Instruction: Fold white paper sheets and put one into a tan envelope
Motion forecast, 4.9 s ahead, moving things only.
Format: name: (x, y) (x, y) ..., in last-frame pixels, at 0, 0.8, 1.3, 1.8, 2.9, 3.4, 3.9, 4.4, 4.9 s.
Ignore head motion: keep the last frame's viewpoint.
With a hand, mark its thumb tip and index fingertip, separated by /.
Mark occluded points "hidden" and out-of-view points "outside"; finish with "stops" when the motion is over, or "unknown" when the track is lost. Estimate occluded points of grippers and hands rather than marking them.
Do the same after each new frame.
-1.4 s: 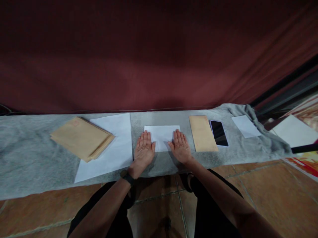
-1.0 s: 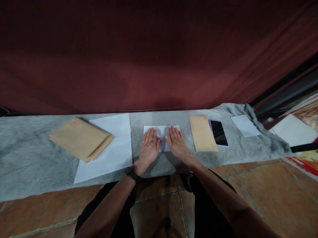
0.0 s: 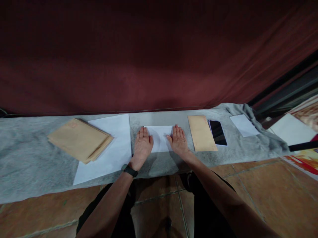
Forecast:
folded white paper sheet: (161, 139) (161, 137) (169, 127) (161, 137) stops
left hand: (150, 137)/(145, 128) (149, 134)/(149, 127) (158, 138)/(156, 131) (146, 140)/(142, 126) (156, 142)/(156, 133) (158, 139)/(155, 130) (151, 135)/(147, 127) (153, 132)/(154, 128) (155, 134)/(157, 128)
right hand: (168, 136)/(174, 127) (156, 148)/(159, 133) (174, 129)/(168, 127) (178, 135)/(178, 130) (161, 142)/(159, 135) (162, 138)/(163, 130) (169, 136)/(174, 127) (162, 140)/(163, 132) (161, 139)/(161, 131)

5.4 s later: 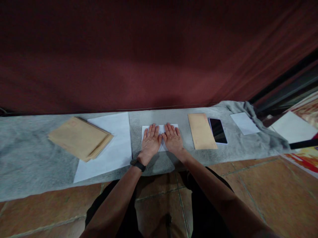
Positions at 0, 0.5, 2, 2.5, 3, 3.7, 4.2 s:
left hand: (159, 136)/(157, 127) (155, 138)/(149, 129) (163, 147)/(158, 136) (167, 153)/(168, 139) (171, 151)/(166, 140) (176, 166)/(177, 155) (177, 165)/(178, 154)
right hand: (164, 135)/(165, 126) (170, 136)/(176, 127) (171, 143)/(172, 133) (163, 143)/(163, 134) (162, 137)/(161, 129) (151, 158)/(145, 153) (155, 139)/(153, 132)

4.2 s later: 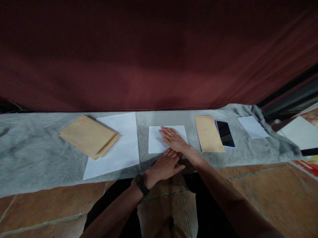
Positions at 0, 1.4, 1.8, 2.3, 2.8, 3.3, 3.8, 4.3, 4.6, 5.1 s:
left hand: (184, 166)/(185, 155) (160, 135)/(153, 126) (180, 148)/(176, 137) (175, 138)/(175, 130) (176, 138)/(177, 131) (180, 139)/(180, 130) (171, 136)/(171, 127) (167, 136)/(166, 127) (164, 136)/(160, 127) (156, 136)/(149, 128)
right hand: (162, 139)/(159, 132) (176, 138)/(181, 129) (181, 139)/(184, 130) (177, 147)/(176, 137) (162, 164)/(165, 152) (170, 165)/(165, 164) (175, 139)/(173, 132) (171, 137)/(173, 128) (174, 136)/(179, 127) (179, 136)/(185, 128)

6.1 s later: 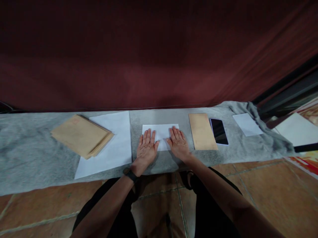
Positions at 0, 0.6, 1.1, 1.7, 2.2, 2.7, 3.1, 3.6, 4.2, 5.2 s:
left hand: (158, 142)/(154, 132) (160, 138)/(159, 128) (161, 137)/(161, 127) (162, 136)/(160, 127) (156, 135)/(150, 126) (150, 134)/(141, 127) (159, 143)/(160, 133) (156, 140)/(151, 131) (151, 138)/(144, 129) (157, 137)/(154, 128)
right hand: (168, 140)/(170, 129) (163, 135)/(164, 127) (161, 134)/(162, 127) (166, 135)/(168, 126) (169, 135)/(174, 125) (172, 134)/(180, 125) (160, 142)/(161, 133) (166, 139)/(169, 129) (176, 134)/(180, 126) (166, 135)/(168, 126)

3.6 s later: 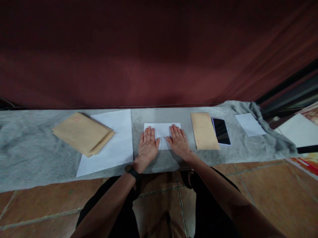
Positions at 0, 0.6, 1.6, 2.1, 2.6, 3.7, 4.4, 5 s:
left hand: (158, 139)/(153, 129) (153, 137)/(146, 128) (159, 136)/(155, 127) (157, 137)/(148, 127) (173, 151)/(170, 140) (174, 155)/(170, 141) (161, 139)/(156, 130) (165, 136)/(160, 126)
right hand: (167, 138)/(171, 128) (177, 133)/(182, 125) (167, 134)/(170, 125) (174, 134)/(180, 125) (167, 137)/(165, 130) (172, 133)/(175, 124) (174, 134)/(176, 124) (169, 137)/(170, 127)

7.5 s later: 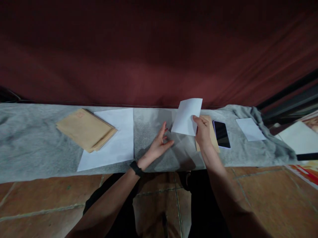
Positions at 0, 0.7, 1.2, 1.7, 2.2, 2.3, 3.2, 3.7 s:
left hand: (173, 141)/(164, 122) (162, 132)/(165, 133) (155, 134)/(152, 130) (154, 140)/(152, 133) (155, 146)/(152, 138) (155, 144)/(151, 137) (154, 139)/(151, 134) (152, 137)/(150, 137)

